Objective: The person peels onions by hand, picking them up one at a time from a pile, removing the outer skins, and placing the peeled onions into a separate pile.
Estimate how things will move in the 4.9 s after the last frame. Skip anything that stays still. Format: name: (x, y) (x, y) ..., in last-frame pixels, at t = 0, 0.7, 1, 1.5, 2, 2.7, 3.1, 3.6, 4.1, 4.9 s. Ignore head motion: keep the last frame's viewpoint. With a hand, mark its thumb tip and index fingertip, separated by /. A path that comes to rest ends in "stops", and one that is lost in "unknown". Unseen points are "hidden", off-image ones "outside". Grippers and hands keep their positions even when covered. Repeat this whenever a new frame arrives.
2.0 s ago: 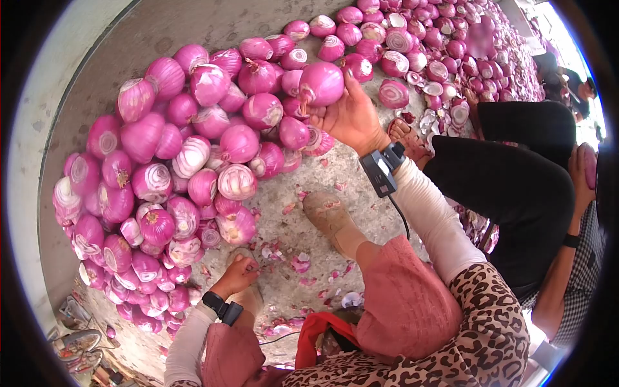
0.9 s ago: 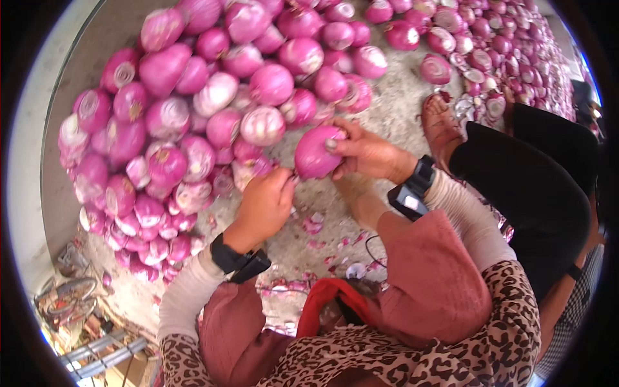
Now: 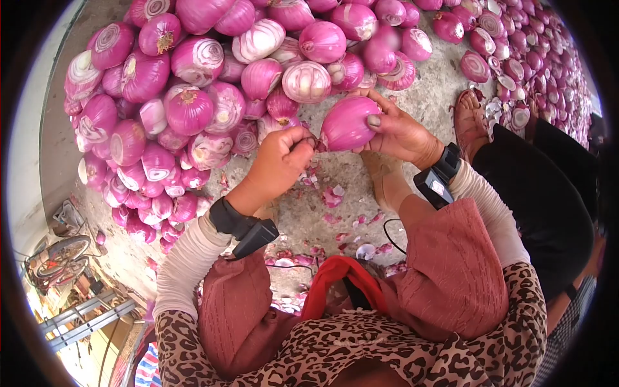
large purple onion with stem: (349, 124) (358, 129) (358, 129) (365, 128) (363, 145) (363, 139) (362, 146) (353, 138) (386, 106) (367, 147)
left hand: (310, 143)/(311, 146) (323, 148)/(325, 146) (322, 150)/(323, 143) (326, 144)/(333, 150) (331, 166)/(324, 169) (323, 152)/(328, 155) (323, 154)/(324, 160) (318, 144)/(323, 152) (315, 154)/(316, 164) (336, 140)/(334, 132)
right hand: (369, 120)/(350, 94) (376, 126)/(357, 97) (374, 130)/(357, 98) (393, 135)/(363, 92) (375, 155)/(355, 120) (378, 165)/(359, 111) (375, 160)/(350, 121) (356, 152)/(340, 114) (389, 130)/(376, 80) (378, 161)/(354, 131)

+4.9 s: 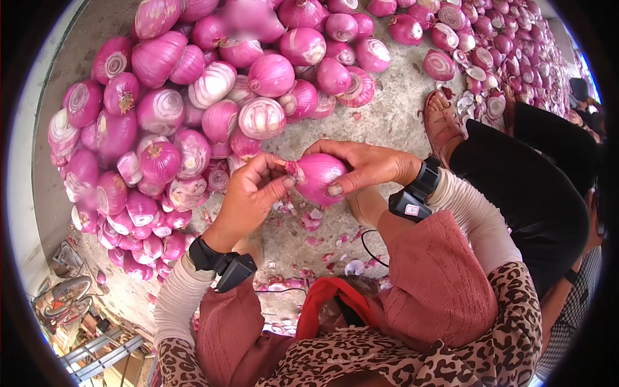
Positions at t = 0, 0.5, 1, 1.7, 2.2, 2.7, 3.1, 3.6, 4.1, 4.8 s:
large purple onion with stem: (320, 178) (323, 155) (403, 62) hidden hidden hidden hidden hidden hidden hidden
small oval pink onion: (333, 76) (333, 76) (333, 76) (338, 68) (316, 154) (322, 178) (319, 170) (316, 172) (382, 61) hidden
left hand: (289, 175)/(287, 168) (315, 218)/(313, 213) (294, 212)/(297, 205) (284, 203)/(279, 205) (281, 161)/(283, 154) (290, 176)/(293, 184) (285, 176)/(293, 174) (289, 183)/(296, 190) (262, 184)/(264, 175) (264, 180)/(267, 156)
right hand: (330, 192)/(307, 163) (331, 176)/(314, 145) (418, 52)/(399, 51) (334, 84)/(339, 48) (341, 143)/(304, 128) (342, 189)/(303, 162) (329, 196)/(302, 150) (329, 192)/(305, 153) (391, 58)/(375, 50) (278, 84)/(245, 57)

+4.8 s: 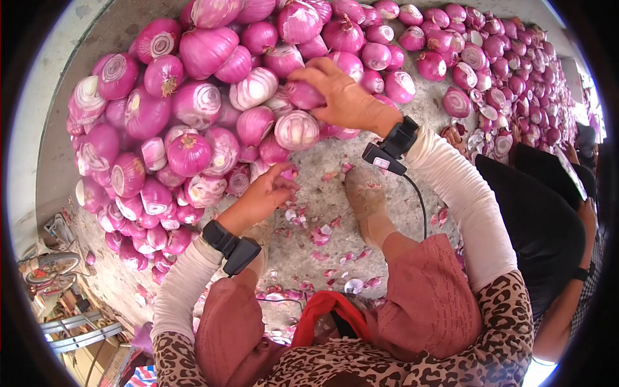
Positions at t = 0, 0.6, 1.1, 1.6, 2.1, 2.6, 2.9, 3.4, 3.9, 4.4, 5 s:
round pink onion: (306, 93) (366, 123) (446, 30) hidden hidden hidden hidden hidden hidden hidden hidden
magenta onion with pale patch: (335, 118) (335, 118) (335, 118) (336, 117) (342, 116) (361, 125) (362, 129) (468, 40) hidden hidden hidden
white and purple striped onion: (296, 130) (296, 130) (296, 130) (296, 130) (297, 123) (326, 126) (326, 126) (326, 126) (322, 121) (358, 121) hidden
small reddish purple onion: (274, 150) (274, 150) (274, 150) (274, 150) (274, 150) (274, 150) (274, 150) (274, 150) (288, 147) (324, 155) (329, 154)
left hand: (290, 189)/(295, 167) (296, 162)/(304, 152) (295, 163)/(302, 152) (294, 156)/(303, 151) (294, 131)/(311, 140) (309, 145)/(316, 142) (317, 152)/(314, 136) (317, 158)/(313, 132) (318, 173)/(316, 150) (303, 177)/(305, 159) (308, 182)/(309, 164)
right hand: (319, 101)/(295, 70) (401, 91)/(345, 108) (455, 65)/(430, 54) (331, 138)/(320, 101) (333, 135)/(344, 93) (378, 118)/(355, 109) (385, 118)/(353, 117) (459, 67)/(439, 56) (319, 139)/(326, 110) (377, 110)/(364, 103) (339, 168)/(338, 137)

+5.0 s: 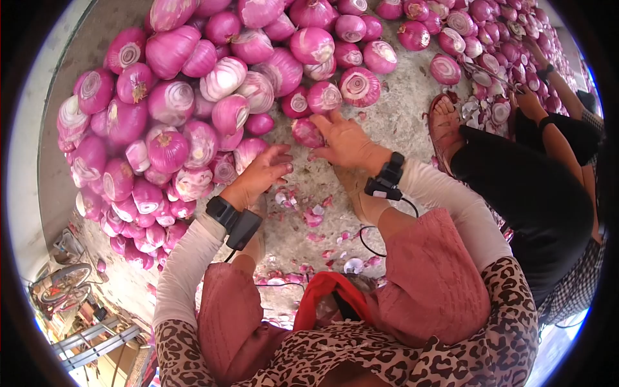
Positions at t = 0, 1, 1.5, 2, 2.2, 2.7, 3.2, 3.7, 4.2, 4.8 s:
small reddish purple onion: (308, 133) (307, 146) (313, 157) (325, 188) (347, 145) (443, 4) hidden hidden hidden hidden
round magenta onion with white scar: (312, 45) (312, 45) (312, 45) (312, 45) (312, 45) (312, 45) (310, 46) (334, 98) (322, 141) outside
left hand: (289, 164)/(290, 146) (305, 169)/(301, 149) (289, 155)/(294, 146) (291, 192)/(290, 188) (263, 175)/(270, 152) (261, 176)/(270, 146) (261, 173)/(269, 146) (267, 168)/(271, 142) (311, 178)/(305, 141) (291, 181)/(288, 181)
right hand: (320, 146)/(316, 114) (319, 146)/(308, 120) (317, 182)/(299, 140) (332, 201)/(322, 173) (343, 151)/(336, 130) (412, 31)/(406, 19) (313, 62)/(313, 22) (361, 89)/(328, 81) (337, 133)/(317, 122) (447, 12)/(432, 6)

